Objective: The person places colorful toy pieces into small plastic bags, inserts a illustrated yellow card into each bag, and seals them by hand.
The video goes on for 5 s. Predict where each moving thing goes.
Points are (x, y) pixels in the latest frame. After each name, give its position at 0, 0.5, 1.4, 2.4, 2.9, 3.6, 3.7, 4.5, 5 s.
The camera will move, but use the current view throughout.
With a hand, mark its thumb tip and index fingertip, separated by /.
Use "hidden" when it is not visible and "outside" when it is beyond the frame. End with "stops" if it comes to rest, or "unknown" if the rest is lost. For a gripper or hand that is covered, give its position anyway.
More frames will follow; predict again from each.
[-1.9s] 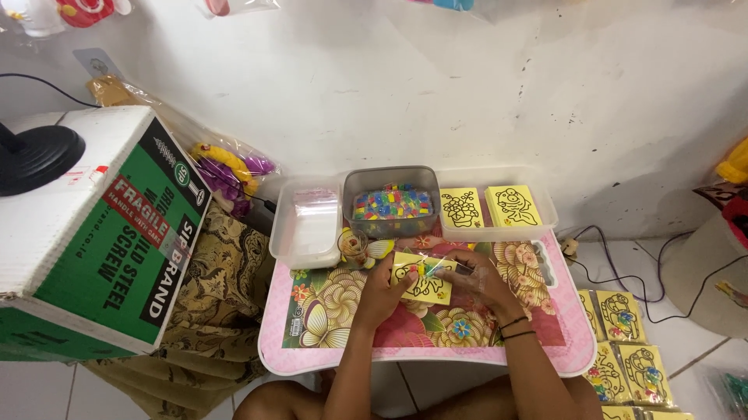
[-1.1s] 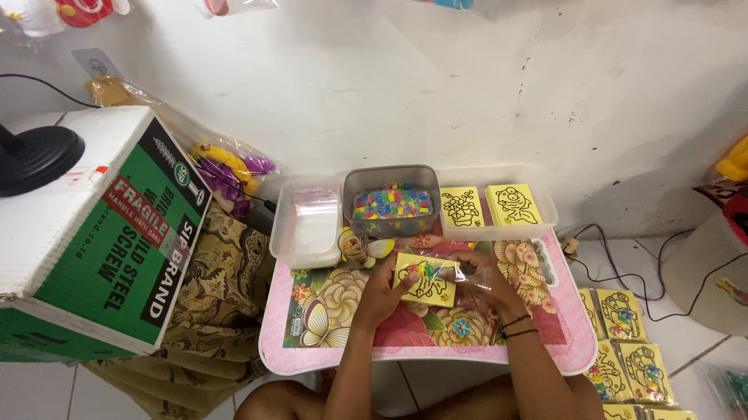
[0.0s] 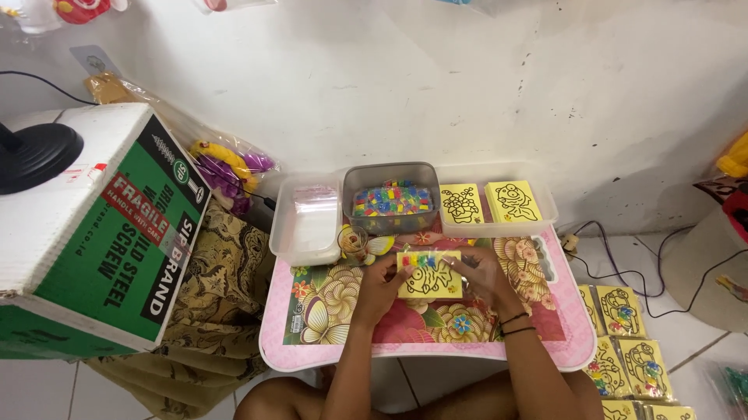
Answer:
clear bag with yellow fish card and colorful pieces: (429, 274) (426, 274) (432, 283) (431, 281) (421, 266) (421, 258) stops
left hand: (411, 266)/(414, 261) (407, 265)/(412, 259) (414, 272)/(417, 273) (411, 269)/(418, 269) (398, 259)/(405, 257) (397, 252)/(404, 251) (395, 253)/(403, 252) stops
right hand: (447, 263)/(447, 272) (442, 265)/(450, 269) (439, 270)/(440, 267) (435, 272)/(439, 269) (443, 268)/(448, 258) (469, 241)/(463, 259) (470, 240)/(462, 260) (483, 238)/(474, 258) (494, 216)/(488, 241)

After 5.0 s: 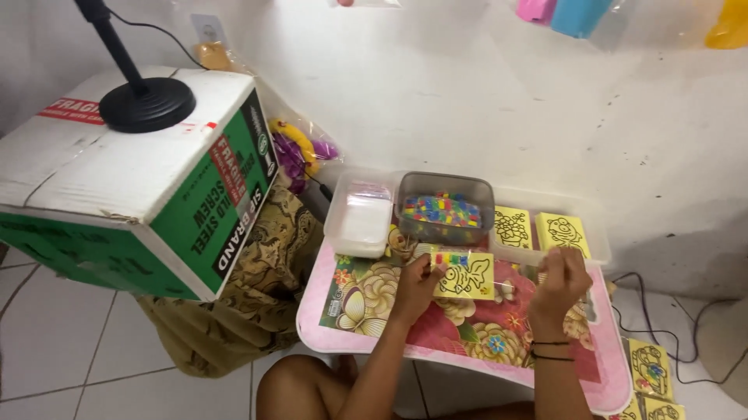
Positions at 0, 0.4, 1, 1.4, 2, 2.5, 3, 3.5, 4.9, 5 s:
clear bag with yellow fish card and colorful pieces: (464, 275) (448, 289) (473, 272) (475, 273) (473, 276) (450, 284) (463, 279) (467, 280) (472, 282) (473, 282)
right hand: (552, 249)/(542, 273) (431, 259)/(418, 241) (427, 264)/(409, 241) (428, 258)/(408, 243) (420, 248)/(408, 240) (427, 261)/(421, 254) (528, 259)/(525, 254) (567, 276)/(574, 285) (541, 281)/(539, 277) (544, 281)/(537, 277)

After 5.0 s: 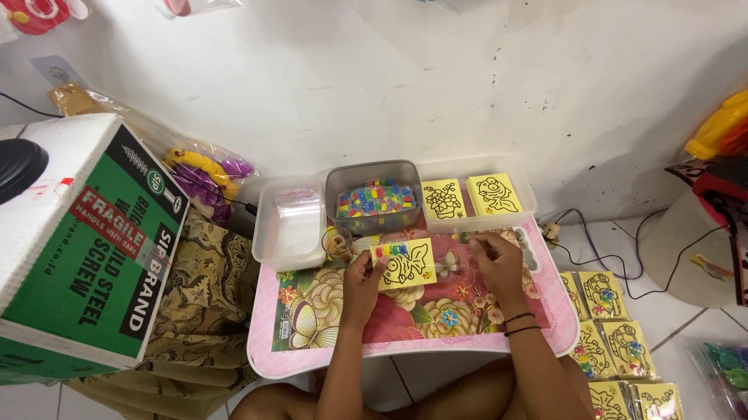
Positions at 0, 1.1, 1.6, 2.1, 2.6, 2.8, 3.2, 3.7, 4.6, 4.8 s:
right hand: (474, 243)/(468, 241) (466, 247)/(468, 245) (466, 247)/(458, 243) (456, 265)/(455, 259) (457, 273)/(457, 266) (458, 270)/(452, 263) (450, 270)/(454, 264) (445, 273)/(448, 264) (462, 255)/(457, 251) (468, 249)/(457, 252)

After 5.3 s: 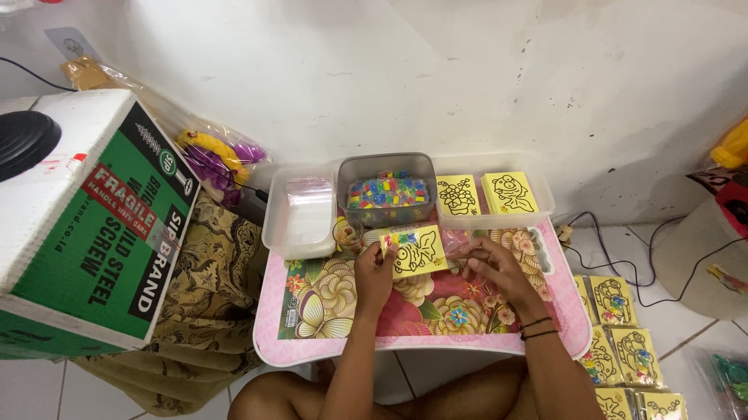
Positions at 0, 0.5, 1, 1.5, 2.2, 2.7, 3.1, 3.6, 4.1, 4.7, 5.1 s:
clear bag with yellow fish card and colorful pieces: (418, 252) (418, 253) (421, 253) (423, 252) (456, 255) (455, 286) (450, 287) (444, 288) (444, 287) (450, 285) (454, 280)
left hand: (391, 245)/(397, 250) (391, 246)/(398, 250) (394, 247)/(399, 252) (397, 247)/(401, 248) (419, 264)/(425, 266) (411, 261)/(409, 240) (416, 264)/(409, 239) (415, 258)/(418, 249) (417, 257)/(420, 254) (415, 257)/(420, 251) (412, 265)/(419, 252)
right hand: (471, 260)/(462, 253) (471, 262)/(463, 254) (467, 268)/(459, 259) (462, 263)/(459, 254) (493, 239)/(510, 225) (470, 253)/(470, 242) (466, 262)/(462, 249) (463, 264)/(462, 253) (463, 263)/(460, 256) (470, 260)/(466, 243) (471, 254)/(467, 243)

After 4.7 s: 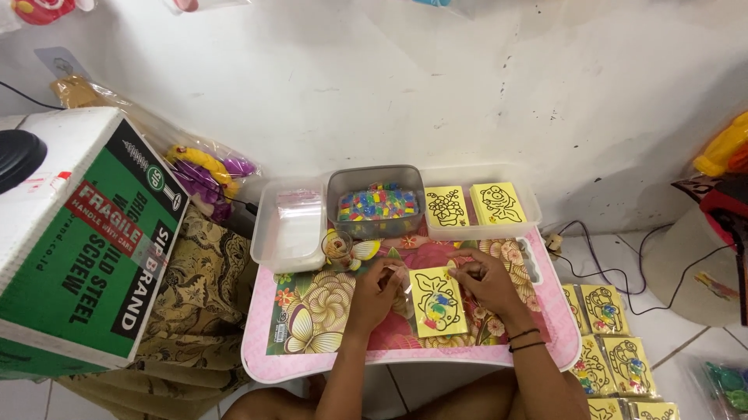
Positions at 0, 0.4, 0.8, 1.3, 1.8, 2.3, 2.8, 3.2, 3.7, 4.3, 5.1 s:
clear bag with yellow fish card and colorful pieces: (436, 300) (441, 295) (436, 293) (432, 294) (433, 291) (432, 288) (434, 288) (436, 285) (492, 292) (664, 414) outside
left hand: (401, 273)/(405, 267) (398, 281)/(405, 268) (419, 295)/(419, 282) (420, 291)/(419, 280) (436, 304)/(419, 267) (435, 302)/(418, 265) (436, 306)/(418, 266) (437, 310)/(424, 264) (417, 292)/(414, 261) (424, 293)/(425, 270) (422, 290)/(424, 271)
right hand: (456, 275)/(452, 257) (457, 269)/(453, 258) (450, 266)/(449, 258) (433, 283)/(427, 262) (441, 273)/(435, 253) (426, 290)/(425, 267) (440, 274)/(447, 255) (450, 271)/(456, 250) (514, 275)/(513, 267) (691, 417)/(700, 396) (600, 413)/(610, 404)

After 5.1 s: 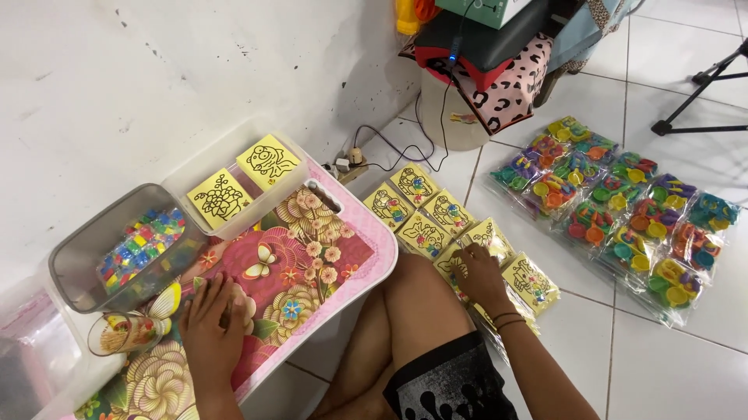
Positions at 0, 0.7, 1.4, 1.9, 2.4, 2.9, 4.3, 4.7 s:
empty clear plastic bag: hidden hidden hidden (27, 374) (27, 374) (27, 374) (44, 351) (110, 254)
left hand: (241, 303)/(234, 283) (240, 304)/(233, 284) (243, 306)/(237, 282) (221, 315)/(216, 299) (206, 317)/(198, 319) (47, 350)/(4, 337) (28, 333)/(31, 321) (161, 299)/(165, 279)
right hand: (454, 268)/(456, 255) (459, 255)/(465, 231) (461, 247)/(459, 222) (268, 267)/(245, 257) (227, 296)/(216, 285) (229, 278)/(241, 280) (230, 270)/(250, 275) (250, 236)/(240, 256)

